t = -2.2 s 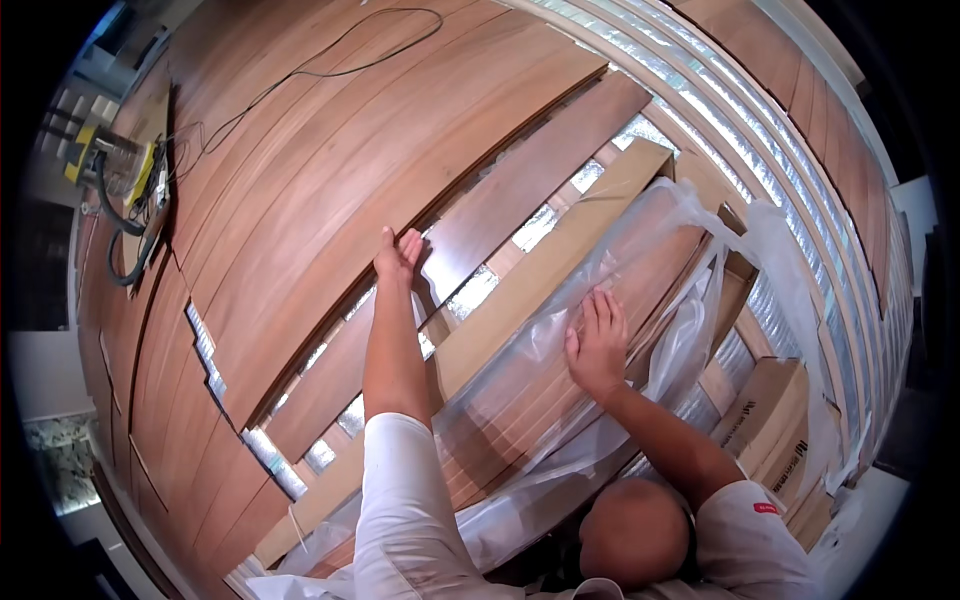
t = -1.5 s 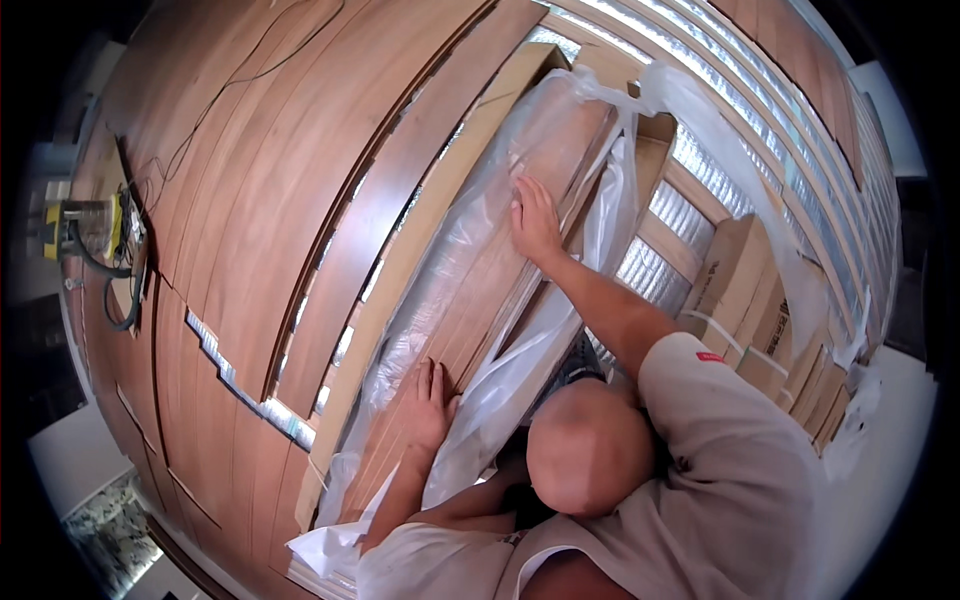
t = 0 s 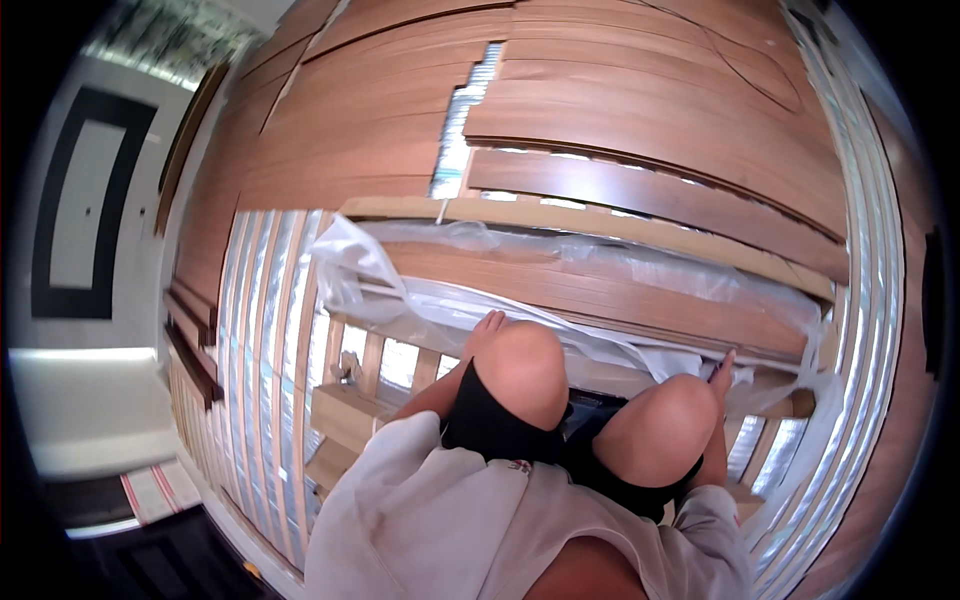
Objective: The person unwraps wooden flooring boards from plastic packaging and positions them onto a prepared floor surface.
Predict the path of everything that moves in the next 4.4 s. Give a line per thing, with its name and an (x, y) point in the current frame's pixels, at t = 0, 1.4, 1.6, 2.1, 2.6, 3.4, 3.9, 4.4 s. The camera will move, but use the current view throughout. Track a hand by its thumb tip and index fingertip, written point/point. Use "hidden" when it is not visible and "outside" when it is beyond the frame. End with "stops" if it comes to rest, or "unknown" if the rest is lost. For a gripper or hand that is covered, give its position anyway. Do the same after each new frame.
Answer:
reddish wooden floorboard: (585, 333) (601, 334) (658, 350) (696, 357) (794, 370) (629, 448) (609, 440) (636, 441)
white foam wrapping sheet: (578, 339) (586, 342) (619, 340) (678, 338) (839, 363) (619, 414) (615, 436) (646, 427)
left hand: (511, 344)/(516, 327) (499, 320)/(496, 316) (472, 327)/(472, 318) (449, 325)/(462, 303) (397, 258)/(413, 231) (429, 386)/(442, 384) (445, 385)/(448, 387) (492, 405)/(523, 388)
right hand: (731, 349)/(718, 350) (714, 356)/(707, 360) (722, 356)/(719, 365) (763, 367)/(748, 370) unknown

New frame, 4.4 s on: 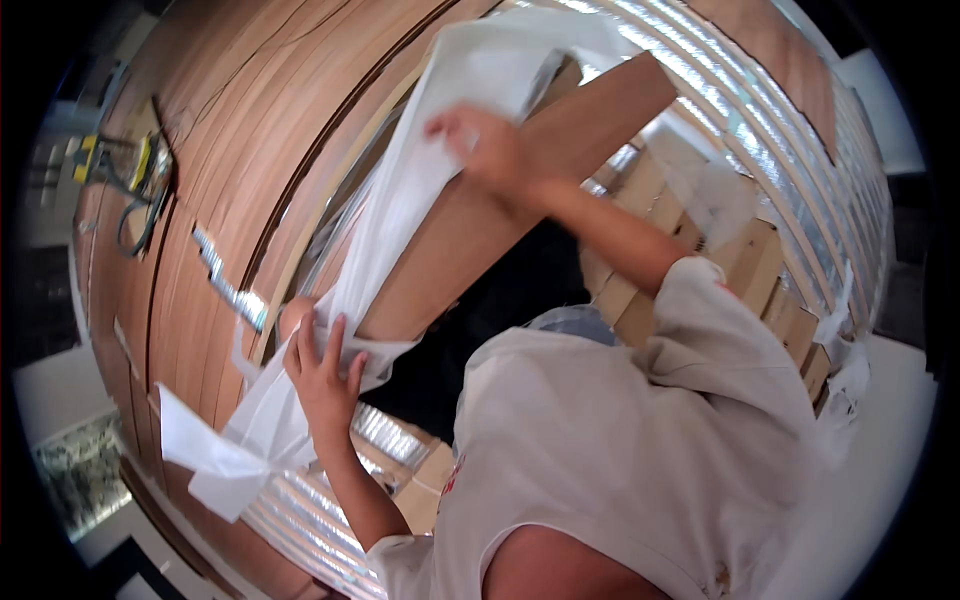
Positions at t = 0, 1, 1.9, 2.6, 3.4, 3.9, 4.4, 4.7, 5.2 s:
reddish wooden floorboard: (458, 240) (373, 348) (345, 332) (285, 264) hidden outside (294, 106) (298, 118) (308, 128)
white foam wrapping sheet: (382, 225) (312, 394) (233, 418) (252, 507) (414, 464) (388, 452) (388, 452) hidden hidden
left hand: (359, 356)/(340, 322) (311, 325)/(304, 321) (194, 466)/(189, 464) outside (327, 489)/(322, 485) (333, 279)/(335, 269) (381, 244)/(367, 225) (374, 252)/(363, 234) (376, 257)/(364, 238)
right hand: (448, 134)/(435, 130) (439, 247)/(428, 214) (470, 227)/(481, 192) (482, 159)/(501, 140) unknown

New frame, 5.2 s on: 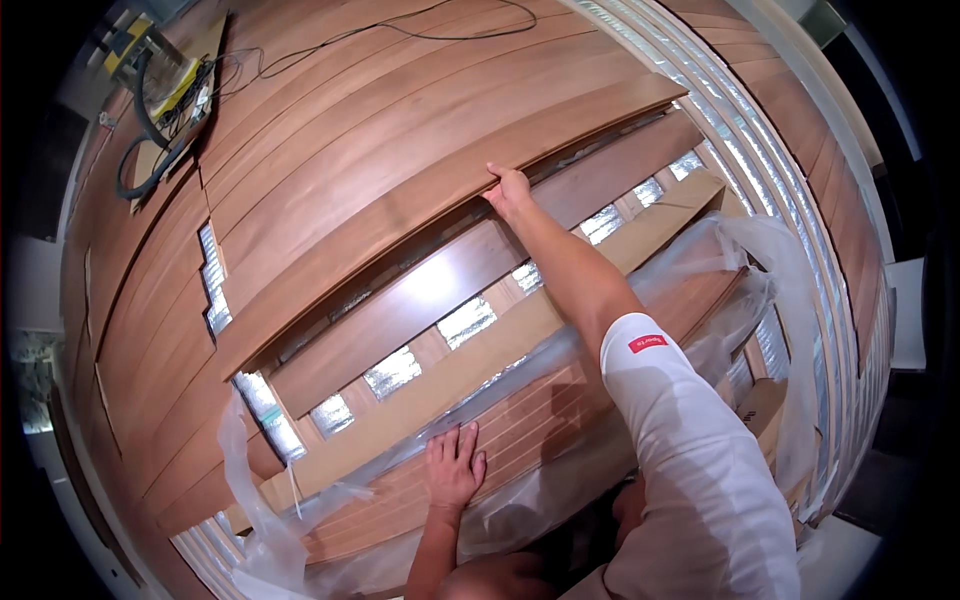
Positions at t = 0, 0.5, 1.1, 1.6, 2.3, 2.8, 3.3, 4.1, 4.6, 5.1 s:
reddish wooden floorboard: (427, 199) (428, 214) (443, 174) stops
reddish wooden floorboard: (533, 427) (533, 427) (533, 427) (538, 402) (570, 401) (527, 485) (595, 587) hidden hidden (232, 400)
left hand: (483, 453)/(475, 424) (483, 456)/(475, 427) (461, 444)/(450, 415) (491, 496)/(486, 471) (490, 517)/(475, 501) (385, 588)/(359, 575) unknown
right hand: (486, 163)/(488, 157) (487, 178)/(494, 199) (619, 386)/(626, 387) (639, 342)/(623, 348) (652, 343)/(654, 343) (680, 329)/(648, 329) (788, 371)/(767, 350) unknown

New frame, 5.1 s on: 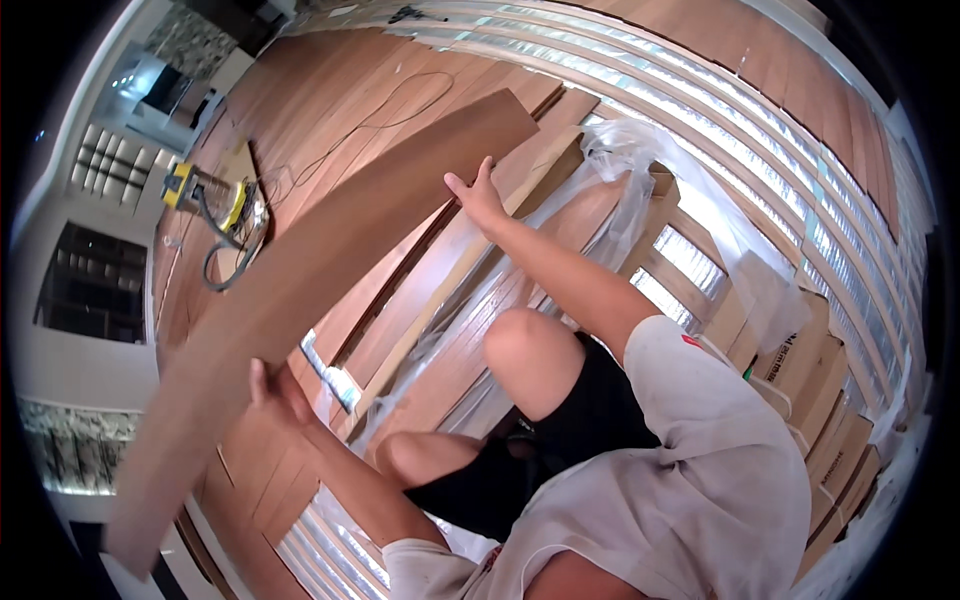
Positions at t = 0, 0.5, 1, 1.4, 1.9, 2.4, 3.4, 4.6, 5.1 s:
reddish wooden floorboard: (300, 277) (412, 238) (459, 214) (462, 204) (451, 224) (420, 282) stops
reddish wooden floorboard: (473, 330) (473, 330) (473, 330) (473, 330) (473, 330) (473, 330) (464, 344) (501, 290) (498, 231)
white foam wrapping sheet: hidden hidden hidden hidden hidden hidden (563, 324) (554, 287) (580, 275)
left hand: (257, 359)/(247, 337) (387, 295)/(391, 289) (458, 251)/(461, 246) (468, 229)/(472, 224) (479, 236)/(488, 236) (461, 353)/(465, 346) (456, 396)/(443, 366) (435, 397)/(424, 393) (396, 378)/(387, 391)
right hand: (451, 174)/(491, 157) (503, 250)/(489, 235) (519, 276)/(506, 252) (519, 280)/(503, 252) (520, 274)/(505, 251) (521, 265)/(507, 245) (586, 269)/(585, 275) (582, 292)/(583, 305) (588, 289)/(585, 305)

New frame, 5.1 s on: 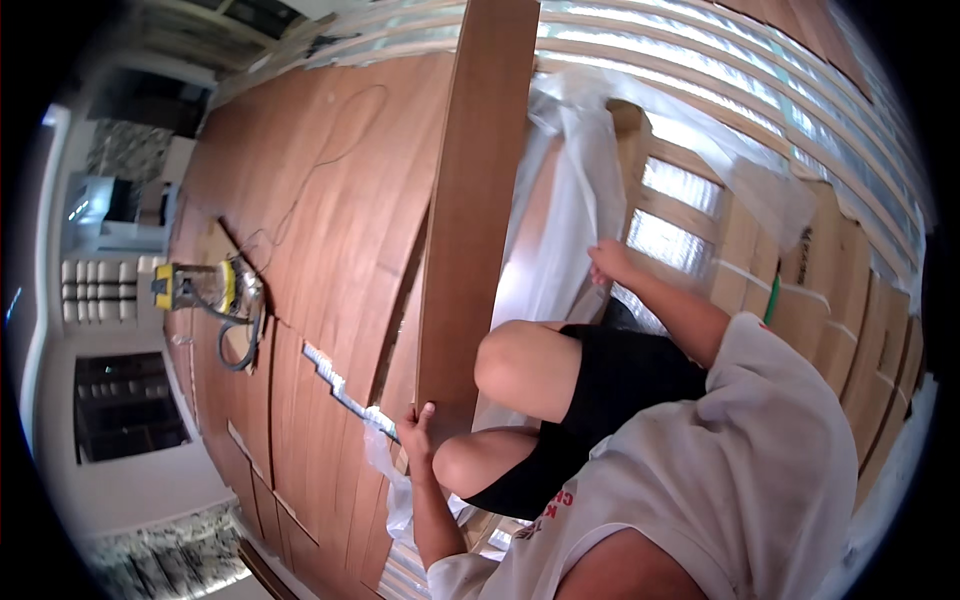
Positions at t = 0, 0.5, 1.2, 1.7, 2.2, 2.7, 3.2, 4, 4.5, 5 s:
reddish wooden floorboard: (468, 232) (196, 400) (185, 436) (341, 336) (358, 307) (361, 263) (430, 251) (443, 258) (446, 261) (440, 232)
white foam wrapping sheet: (570, 240) (574, 247) (427, 224) (573, 227) (554, 215) (543, 209) stops
left hand: (426, 408)/(422, 424) (193, 468)/(203, 449) (173, 516)/(155, 498) (330, 441)/(320, 422) (341, 367)/(340, 355) (363, 294)/(361, 286) (433, 246)/(433, 240) (442, 231)/(446, 227) (453, 232)/(461, 229) (491, 382)/(486, 365)
right hand: (583, 251)/(586, 268) (598, 258)/(601, 265) (442, 248)/(408, 221) (597, 241)/(596, 222) (526, 238)/(522, 218) (517, 242)/(517, 229) (521, 242)/(520, 230) (525, 232)/(521, 221) (520, 231)/(521, 219) (532, 236)/(522, 224)

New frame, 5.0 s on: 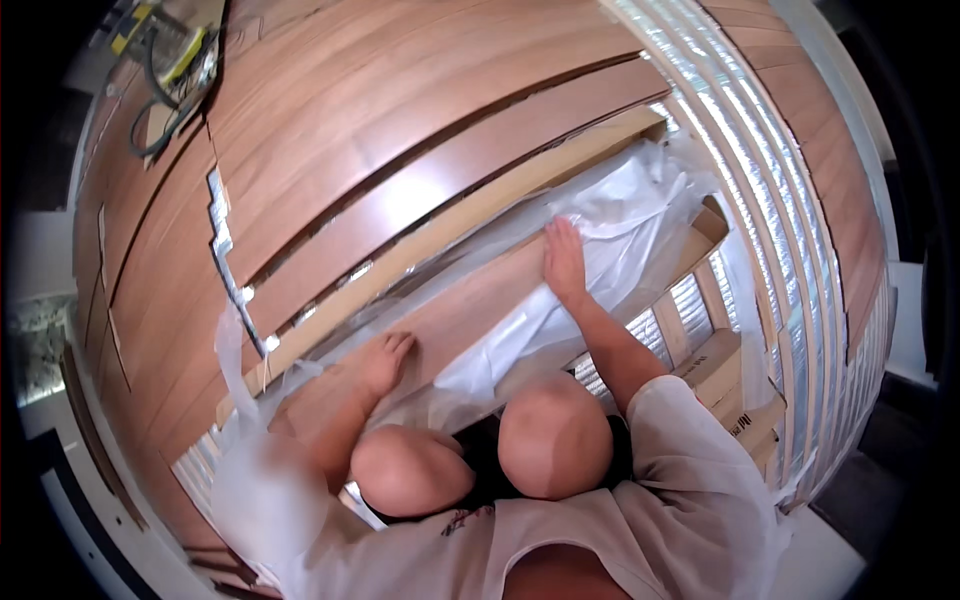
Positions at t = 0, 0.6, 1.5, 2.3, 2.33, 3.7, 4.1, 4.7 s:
reddish wooden floorboard: (458, 312) (458, 312) (497, 296) (540, 280) (541, 278) hidden hidden (278, 188)
white foam wrapping sheet: (593, 247) (615, 297) (612, 398) (612, 398) (612, 398) hidden hidden hidden
left hand: (407, 357)/(413, 337) (426, 378)/(407, 324) (405, 389)/(394, 352) (398, 408)/(386, 362) (394, 410)/(381, 363) unknown
right hand: (553, 247)/(552, 228) (662, 408)/(664, 397) (645, 228)/(675, 221) (717, 242)/(699, 225) (712, 244)/(694, 225) unknown

